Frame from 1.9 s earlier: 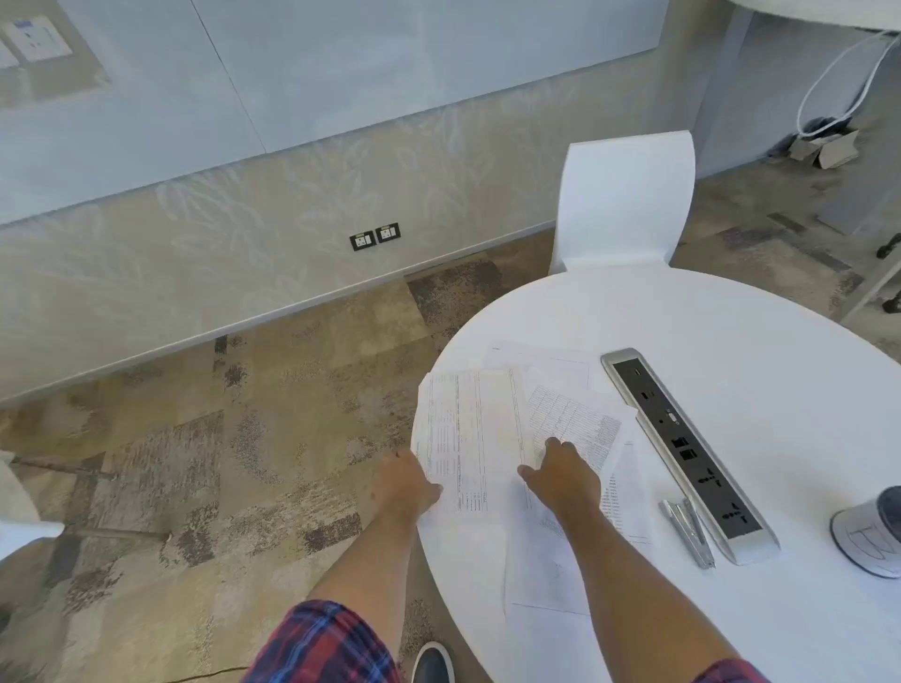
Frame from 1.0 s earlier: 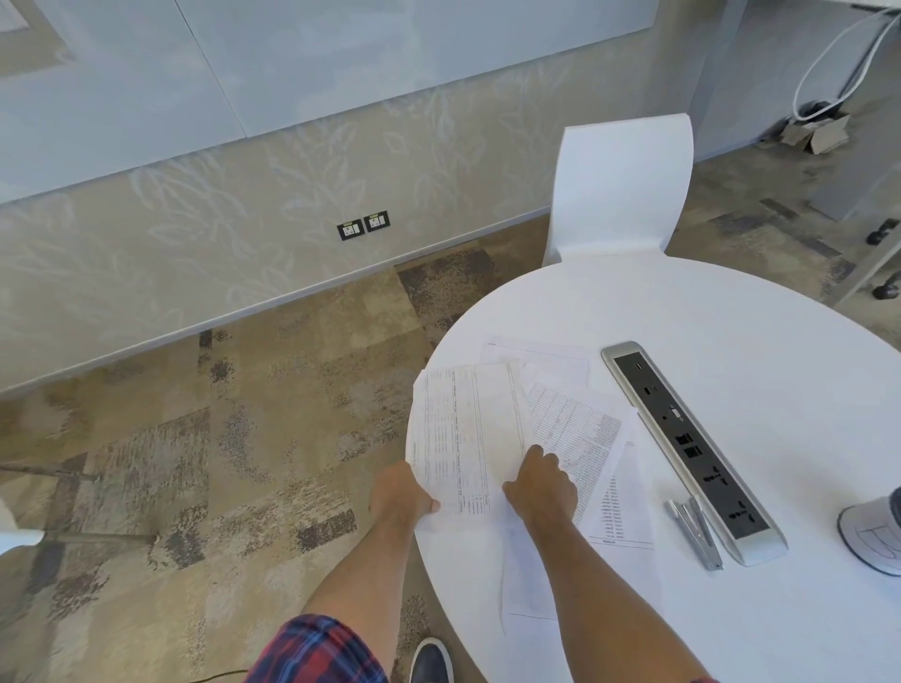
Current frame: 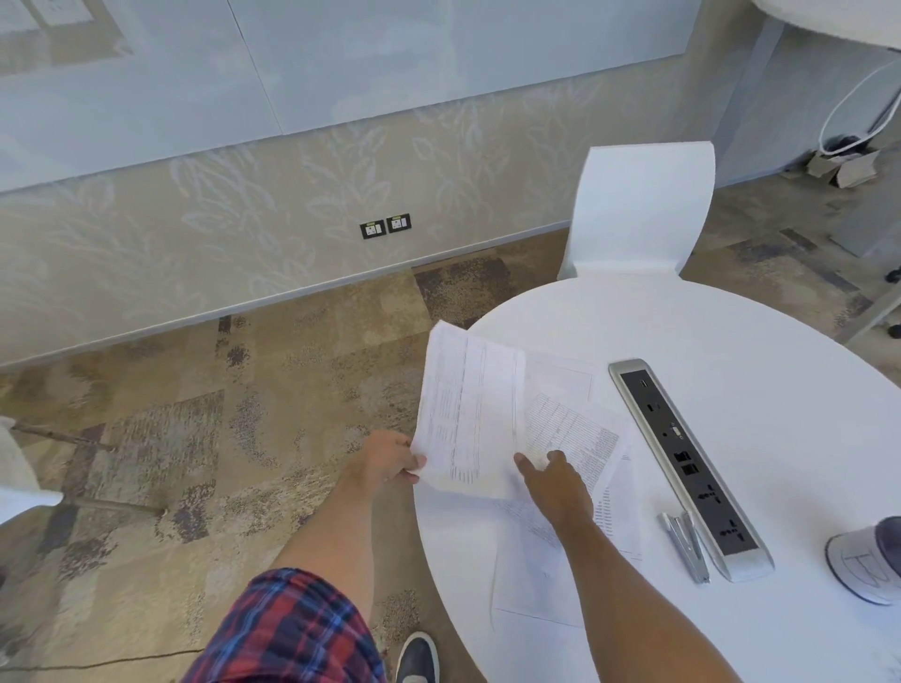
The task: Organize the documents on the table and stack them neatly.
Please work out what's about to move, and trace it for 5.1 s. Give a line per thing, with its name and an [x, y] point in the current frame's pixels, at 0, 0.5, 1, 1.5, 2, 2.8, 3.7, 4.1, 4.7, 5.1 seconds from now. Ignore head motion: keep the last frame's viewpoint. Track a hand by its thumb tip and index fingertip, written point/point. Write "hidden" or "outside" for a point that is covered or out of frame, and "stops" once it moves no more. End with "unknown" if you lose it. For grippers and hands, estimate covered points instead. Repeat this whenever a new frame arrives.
white printed form sheet: [470, 413] [495, 410] [521, 476] [525, 507] [525, 499] [509, 425] [518, 381] [528, 344] hidden hidden
white sheet with dense table: [574, 441] [574, 441] [606, 452] [601, 440] [596, 423] [576, 373] [654, 372] [579, 376] [531, 412] [546, 435]
left hand: [419, 470]/[418, 465] [473, 443]/[467, 433] [473, 483]/[476, 475] [486, 496]/[484, 473] [483, 499]/[487, 471] [486, 441]/[485, 431] [492, 417]/[497, 396] [513, 405]/[527, 397] [509, 394]/[518, 400] [517, 398]/[529, 398]
right hand: [521, 454]/[548, 460] [544, 450]/[544, 447] [592, 483]/[613, 479] [588, 496]/[616, 494] [630, 440]/[614, 479] [642, 408]/[631, 397] [629, 412]/[600, 377] [524, 436]/[510, 399] [534, 405]/[534, 378] [589, 414]/[585, 438]

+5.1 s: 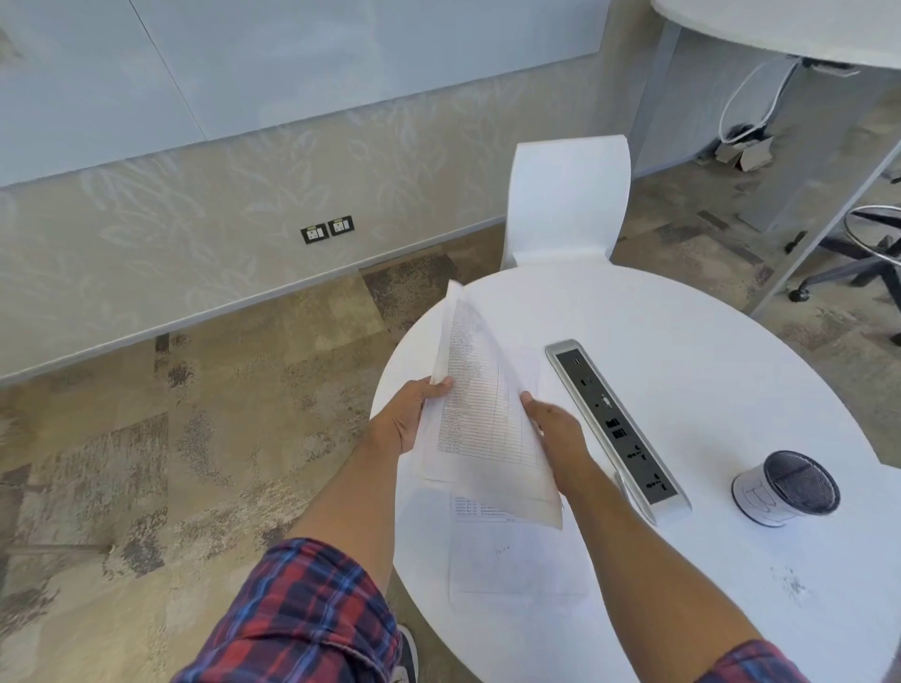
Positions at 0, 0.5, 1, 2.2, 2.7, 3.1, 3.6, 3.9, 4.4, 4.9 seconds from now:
white sheet with dense table: [486, 415] [464, 435] [454, 442] [432, 466] hidden hidden hidden hidden hidden hidden
white sheet with printed list: [514, 546] [514, 546] [528, 507] [543, 467] [525, 470] [556, 471] [562, 461] [567, 454] stops
white sheet with short text: [525, 366] [525, 366] [525, 366] [525, 366] [525, 366] [478, 399] [475, 405] [477, 403] [464, 386] [446, 362]
left hand: [455, 384]/[467, 383] [446, 412]/[435, 406] [432, 426]/[424, 416] [476, 432]/[472, 421] [476, 428]/[490, 427] [459, 473]/[449, 424] [444, 483]/[450, 452] [439, 480]/[454, 452] [425, 461]/[445, 447] [425, 375]/[431, 358]
right hand: [520, 391]/[522, 414] [556, 416]/[544, 443] [539, 505]/[572, 491] [581, 439]/[578, 458] [554, 452]/[569, 456] [595, 473]/[601, 470] [607, 467]/[615, 467] [609, 464]/[618, 463] stops

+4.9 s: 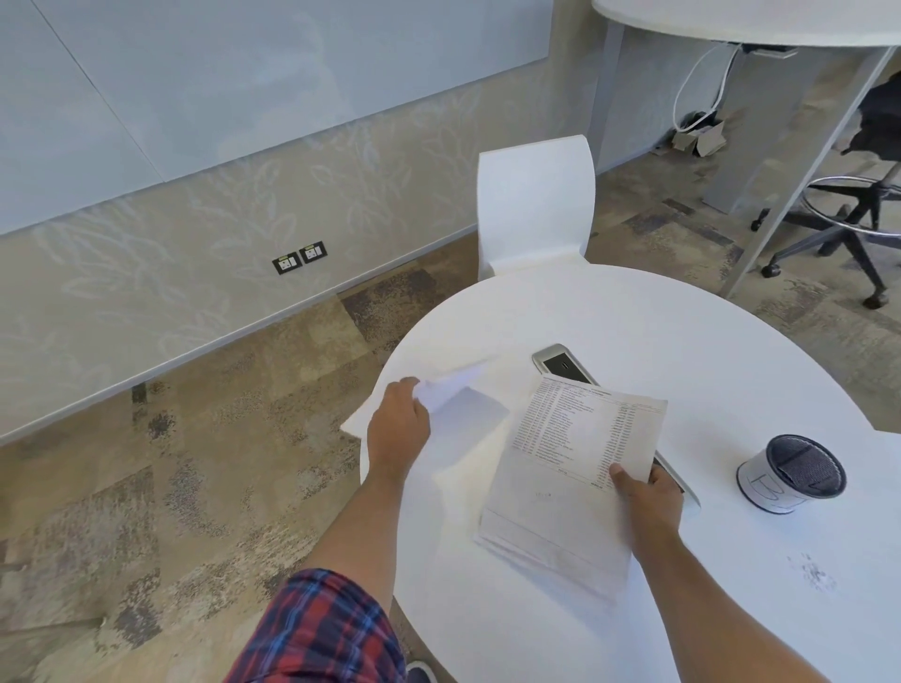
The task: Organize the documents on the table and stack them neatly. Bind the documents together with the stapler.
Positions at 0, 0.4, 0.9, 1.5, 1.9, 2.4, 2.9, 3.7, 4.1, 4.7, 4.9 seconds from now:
white sheet with printed list: [573, 483] [562, 480] [544, 520] hidden hidden hidden hidden hidden hidden hidden hidden
white sheet with short text: [429, 394] [441, 402] [496, 449] [519, 448] [506, 404] [508, 403] [502, 418] [509, 424] [513, 429] [517, 439] [518, 447]
left hand: [412, 404]/[416, 385] [416, 384]/[415, 386] [541, 429]/[544, 426] [540, 400]/[527, 392] [472, 377]/[456, 376] [477, 417]/[468, 395] [479, 431]/[471, 406] [488, 434]/[479, 406] [489, 436]/[481, 411] [465, 384]/[467, 381] [453, 373]/[458, 371]
right hand: [616, 470]/[624, 467] [604, 468]/[612, 467] [547, 461]/[541, 429] [560, 463]/[556, 437] [570, 416]/[561, 381] [542, 406]/[546, 374] [527, 437]/[538, 400] [542, 439]/[547, 418] [542, 452]/[549, 425] [552, 428]/[555, 418] [552, 437]/[556, 423]

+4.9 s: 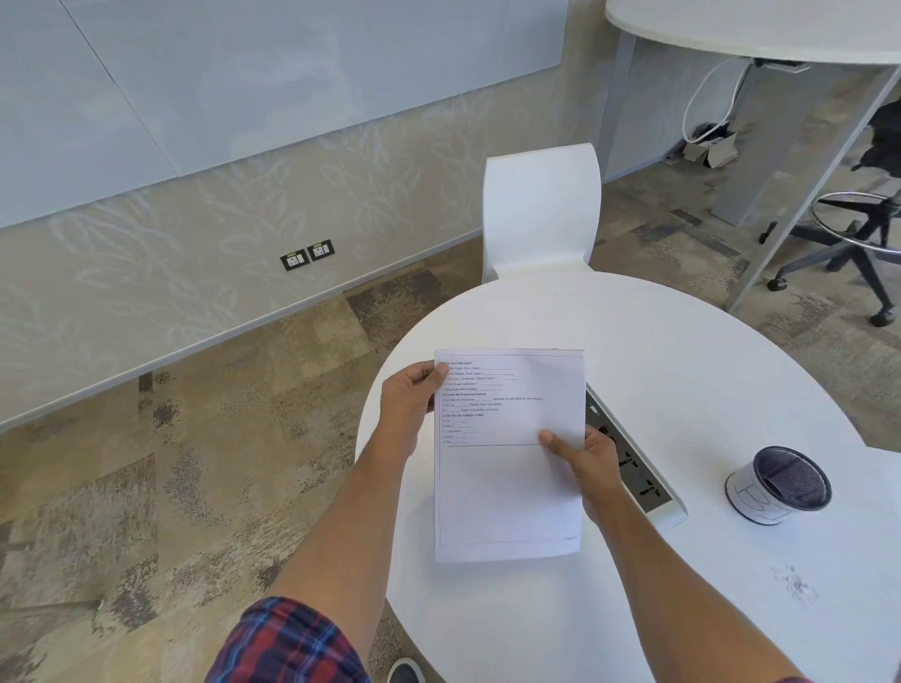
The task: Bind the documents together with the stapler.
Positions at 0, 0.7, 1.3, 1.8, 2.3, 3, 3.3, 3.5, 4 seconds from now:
left hand: [447, 372]/[452, 371] [450, 382]/[440, 377] [452, 375]/[443, 370] [444, 375]/[432, 362] [446, 368]/[448, 371] [456, 385]/[443, 364] [462, 383]/[456, 360] [461, 374]/[454, 376] [451, 375]/[441, 369]

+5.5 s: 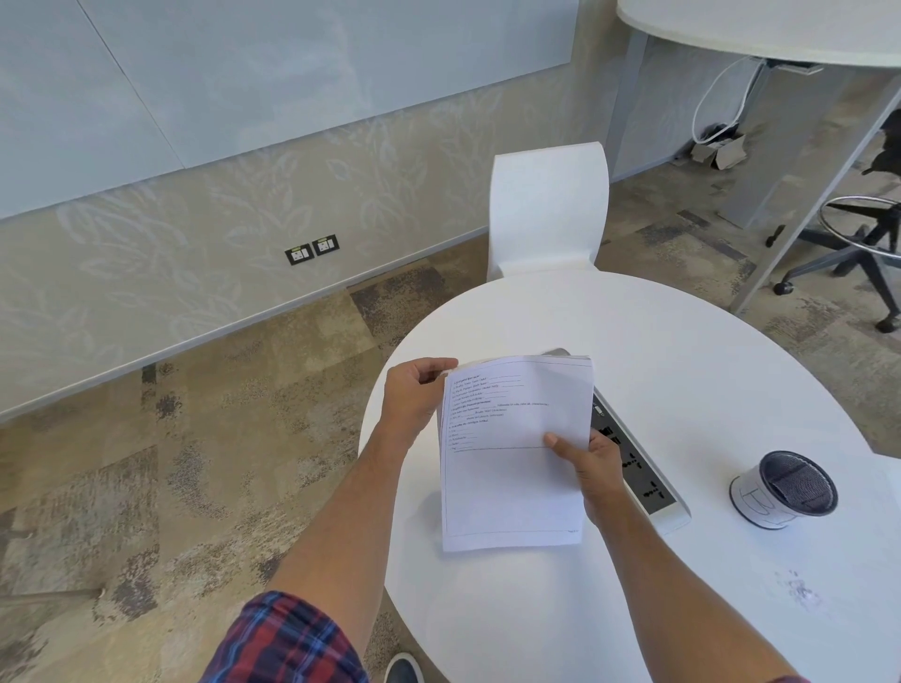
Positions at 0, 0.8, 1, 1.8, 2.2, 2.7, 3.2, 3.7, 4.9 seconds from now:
white sheet with short text: [515, 449] [517, 448] [514, 444] [511, 427] [506, 437] [500, 453] [490, 456] [490, 463] [494, 465]
silver stapler: hidden hidden hidden hidden hidden hidden [607, 494] [632, 465] [509, 363]
left hand: [457, 378]/[454, 367] [455, 370]/[451, 358] [467, 379]/[457, 357] [481, 405]/[475, 386] [448, 360]/[451, 357] [456, 363]/[455, 362] [467, 370]/[467, 369] [471, 375]/[455, 373] [483, 374]/[472, 370]
right hand: [545, 443]/[549, 430] [548, 442]/[551, 430] [547, 439]/[550, 426] [546, 443]/[548, 427] [544, 440]/[543, 431] [578, 446]/[576, 472] [596, 500]/[621, 496] [622, 469]/[625, 484] [505, 374]/[504, 359]

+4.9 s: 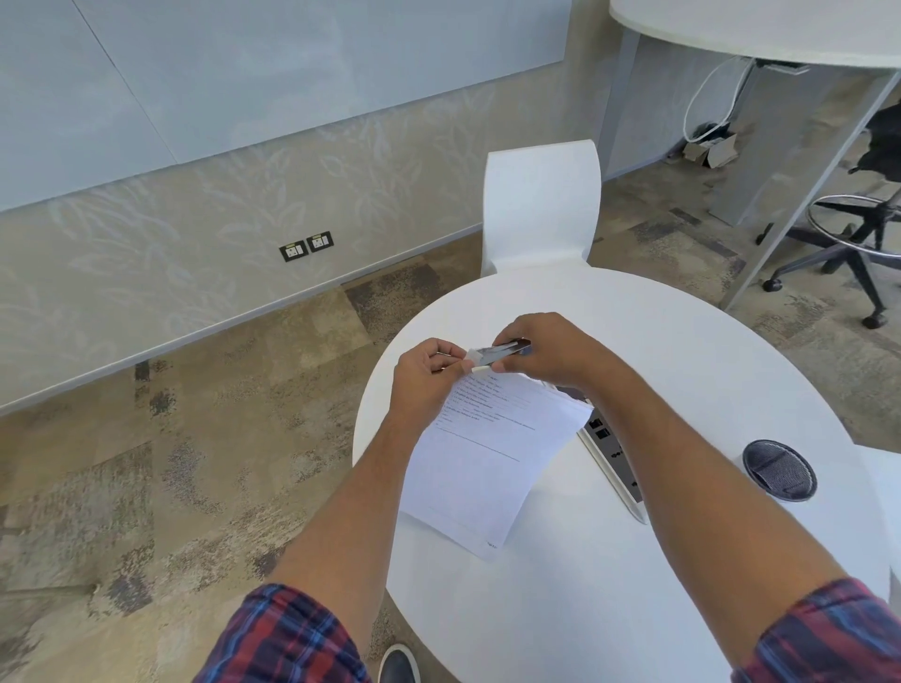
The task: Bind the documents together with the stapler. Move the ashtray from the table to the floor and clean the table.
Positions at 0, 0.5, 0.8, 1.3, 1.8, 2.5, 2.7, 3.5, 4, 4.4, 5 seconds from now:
white sheet with short text: [486, 453] [478, 450] [481, 451] [481, 450] [479, 452] [485, 457] [472, 457] [476, 459] [483, 446] [494, 444] [481, 473]
silver stapler: [500, 353] [494, 346] [492, 349] [495, 349] [496, 348] [493, 351] [508, 343] [546, 366] [557, 371] [585, 435] [548, 470]
left hand: [475, 364]/[464, 361] [476, 369]/[466, 357] [482, 371]/[473, 360] [477, 369]/[472, 362] [474, 367]/[480, 358] [487, 375]/[483, 365] [479, 383]/[477, 368] [482, 381]/[486, 396] [473, 389]/[482, 378] [440, 383]/[438, 395] [420, 473]/[425, 463]
right hand: [496, 364]/[496, 350] [488, 355]/[496, 350] [489, 357]/[494, 352] [491, 359]/[498, 354] [493, 356]/[501, 354] [493, 356]/[496, 349] [504, 349]/[509, 348] [510, 372]/[541, 385] [526, 369]/[532, 382] [548, 434]/[572, 449] [533, 480]/[548, 490]

